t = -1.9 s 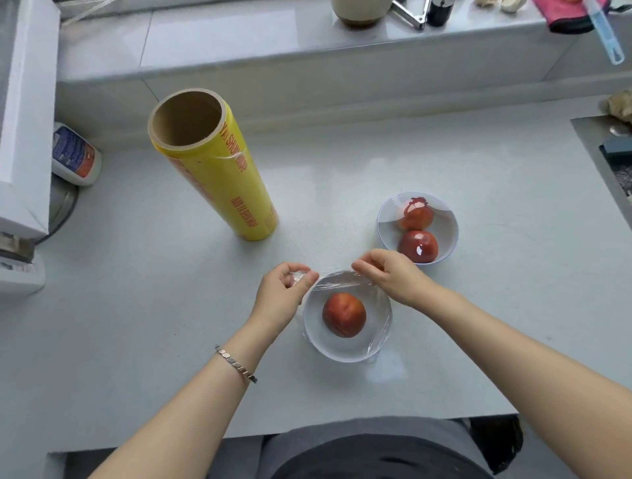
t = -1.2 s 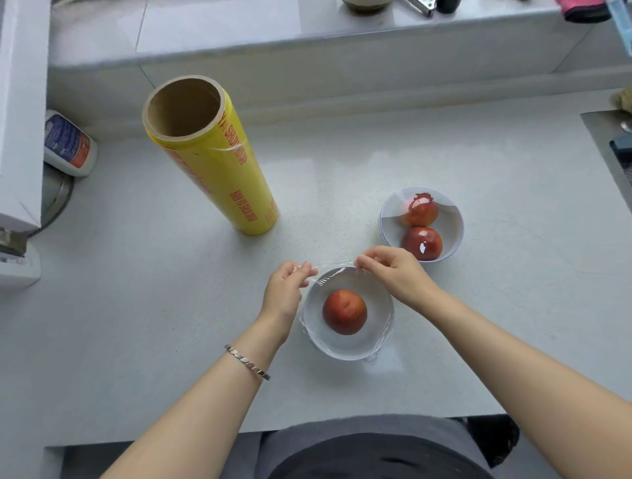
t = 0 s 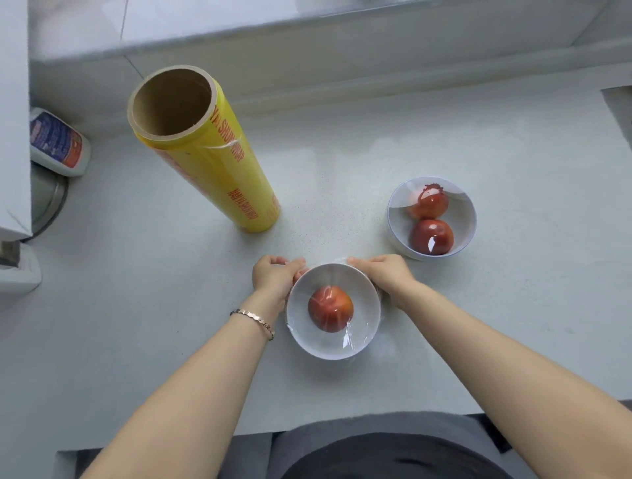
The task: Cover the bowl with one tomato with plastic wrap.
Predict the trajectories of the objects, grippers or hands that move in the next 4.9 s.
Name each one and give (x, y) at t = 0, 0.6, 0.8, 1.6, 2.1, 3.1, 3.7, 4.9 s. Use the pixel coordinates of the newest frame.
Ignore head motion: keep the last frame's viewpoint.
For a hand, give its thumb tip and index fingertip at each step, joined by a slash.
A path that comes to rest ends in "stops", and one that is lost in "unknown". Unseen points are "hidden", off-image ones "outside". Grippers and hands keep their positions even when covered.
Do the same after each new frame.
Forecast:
sheet of clear plastic wrap: (334, 305) (338, 305) (339, 304) (329, 299) (328, 303) (320, 296) (325, 303) (329, 306)
left hand: (302, 262)/(288, 262) (363, 355)/(338, 253) (362, 353)/(333, 253) (372, 318)/(295, 255) (348, 353)/(335, 252) (360, 327)/(292, 257) (339, 366)/(332, 262) (345, 359)/(320, 258)
right hand: (345, 259)/(356, 272) (363, 272)/(371, 287) (371, 264)/(379, 279) (380, 266)/(367, 289) (355, 267)/(356, 278) (388, 263)/(372, 284) (364, 262)/(361, 277) (354, 275)/(355, 286)

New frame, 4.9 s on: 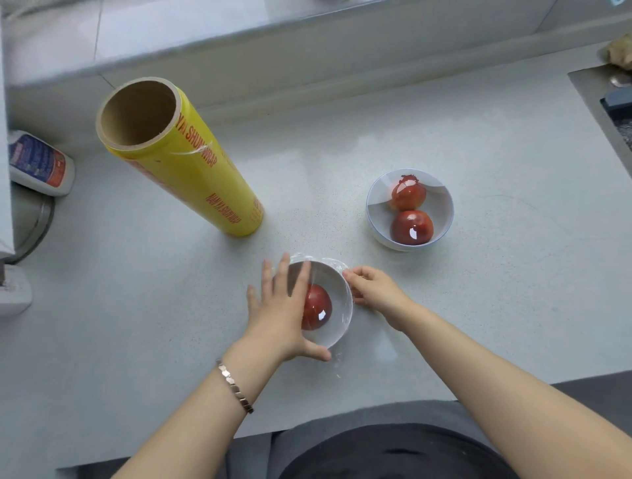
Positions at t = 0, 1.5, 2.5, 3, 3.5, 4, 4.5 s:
white bowl with one tomato: (309, 307) (306, 303) (308, 304) (312, 303) (314, 307) (331, 329) (333, 353)
sheet of clear plastic wrap: (315, 302) (312, 302) (315, 300) (320, 299) (320, 303) (338, 311) (339, 334)
left hand: (334, 354)/(303, 256) (337, 344)/(306, 252) (342, 339)/(301, 253) (348, 336)/(301, 252) (292, 260)/(279, 288) (307, 290)/(313, 284) (326, 326)/(318, 303)
right hand: (339, 270)/(340, 281) (339, 272)/(333, 297) (360, 259)/(356, 272) (365, 264)/(364, 275) (346, 287)/(338, 291) (367, 307)/(360, 286) (366, 337)/(353, 307)

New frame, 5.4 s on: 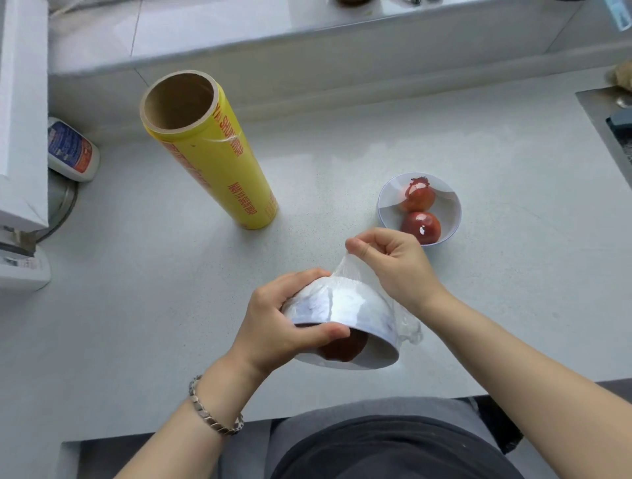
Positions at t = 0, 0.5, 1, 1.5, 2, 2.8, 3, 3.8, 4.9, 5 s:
white bowl with one tomato: (342, 323) (335, 324) (328, 317) (346, 317) (349, 325) (342, 325) (338, 327) (356, 344) (343, 324) (344, 319)
sheet of clear plastic wrap: (350, 312) (344, 317) (330, 312) (351, 309) (350, 316) (348, 315) (346, 319) (356, 336) (343, 319) (344, 315)
left hand: (354, 329)/(341, 274) (339, 336)/(329, 272) (335, 329)/(322, 272) (319, 298)/(324, 276) (361, 317)/(348, 276) (367, 329)/(332, 284) (356, 331)/(330, 284) (370, 351)/(349, 294) (348, 323)/(330, 280) (338, 309)/(321, 271)
right hand: (342, 238)/(347, 251) (371, 246)/(368, 265) (326, 345)/(313, 268) (373, 334)/(352, 283) (342, 324)/(339, 277) (352, 270)/(366, 283) (358, 285)/(365, 305) (346, 278)/(350, 297) (352, 353)/(333, 285) (365, 341)/(341, 284)

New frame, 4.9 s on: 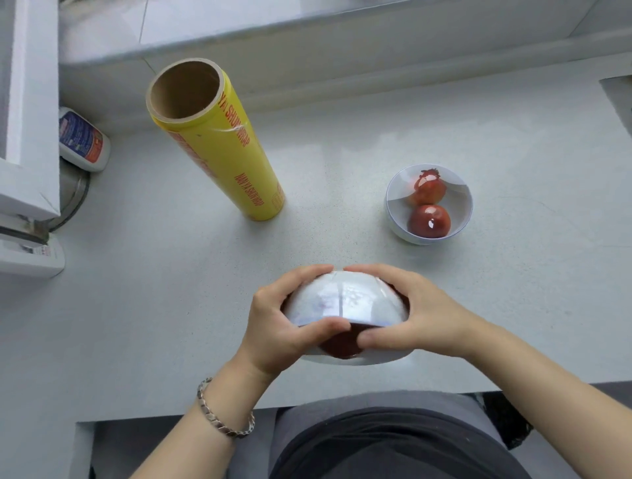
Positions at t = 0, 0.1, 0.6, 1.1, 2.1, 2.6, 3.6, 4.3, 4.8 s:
white bowl with one tomato: (347, 317) (348, 312) (367, 317) (365, 328) (352, 335) (356, 343) (348, 322) stops
sheet of clear plastic wrap: (347, 312) (348, 309) (367, 311) (365, 322) (355, 328) (361, 335) (350, 316) stops
left hand: (351, 317)/(335, 272) (341, 302)/(326, 264) (344, 261)/(361, 247) (375, 318)/(370, 272) (362, 333)/(345, 279) (374, 337)/(355, 288) (366, 307)/(339, 267) (365, 308)/(332, 256) (364, 308)/(327, 239)
right hand: (355, 346)/(338, 278) (369, 335)/(345, 277) (388, 303)/(362, 275) (365, 315)/(348, 286) (377, 308)/(386, 317) (364, 295)/(398, 321) (349, 269)/(359, 278) (365, 246)/(350, 253) (346, 270)/(321, 270)

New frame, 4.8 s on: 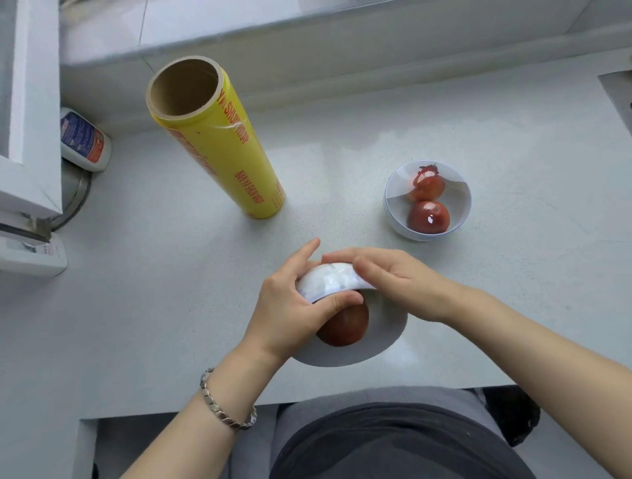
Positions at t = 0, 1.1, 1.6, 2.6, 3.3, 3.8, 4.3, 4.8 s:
white bowl with one tomato: (349, 314) (353, 318) (354, 335) (356, 340) (351, 324) (345, 315) (361, 312) (355, 311)
sheet of clear plastic wrap: (348, 308) (353, 313) (359, 327) (358, 328) (360, 315) (348, 309) (366, 304) (358, 303)
left hand: (362, 301)/(326, 234) (347, 269)/(352, 265) (359, 309)/(349, 278) (367, 327)/(358, 283) (351, 317)/(351, 276) (338, 295)/(325, 264) (338, 275)/(350, 251) (359, 304)/(343, 264)
right hand: (345, 264)/(320, 264) (372, 269)/(354, 264) (365, 280)/(368, 292) (344, 253)/(354, 272) (378, 262)/(394, 278) (349, 299)/(334, 256) (378, 297)/(366, 275) (354, 269)/(374, 278)

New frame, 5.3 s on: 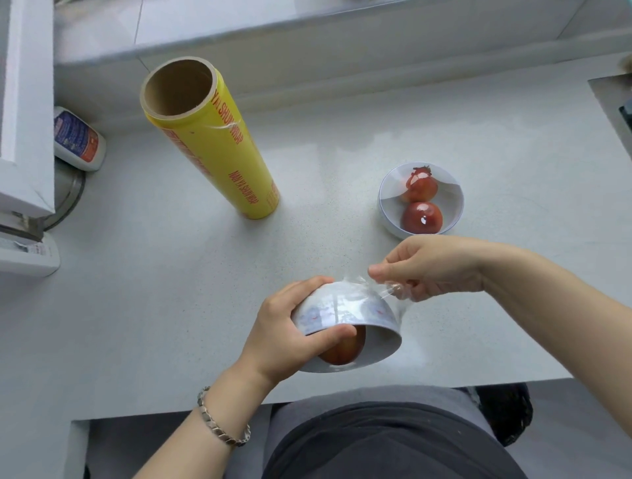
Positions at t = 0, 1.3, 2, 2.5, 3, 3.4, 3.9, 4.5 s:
white bowl with one tomato: (346, 326) (348, 335) (344, 321) (361, 329) (349, 328) (348, 335) (339, 337) (338, 338)
left hand: (357, 331)/(341, 283) (351, 342)/(340, 287) (345, 315)/(336, 271) (363, 289)/(366, 255) (353, 288)/(343, 274) (352, 314)/(342, 283) (343, 316)/(333, 285) (341, 307)/(337, 286)
right hand: (359, 274)/(380, 293) (371, 273)/(381, 277) (355, 340)/(331, 275) (363, 305)/(347, 296) (360, 275)/(361, 280) (365, 251)/(373, 270) (362, 274)/(383, 306) (381, 265)/(379, 275)

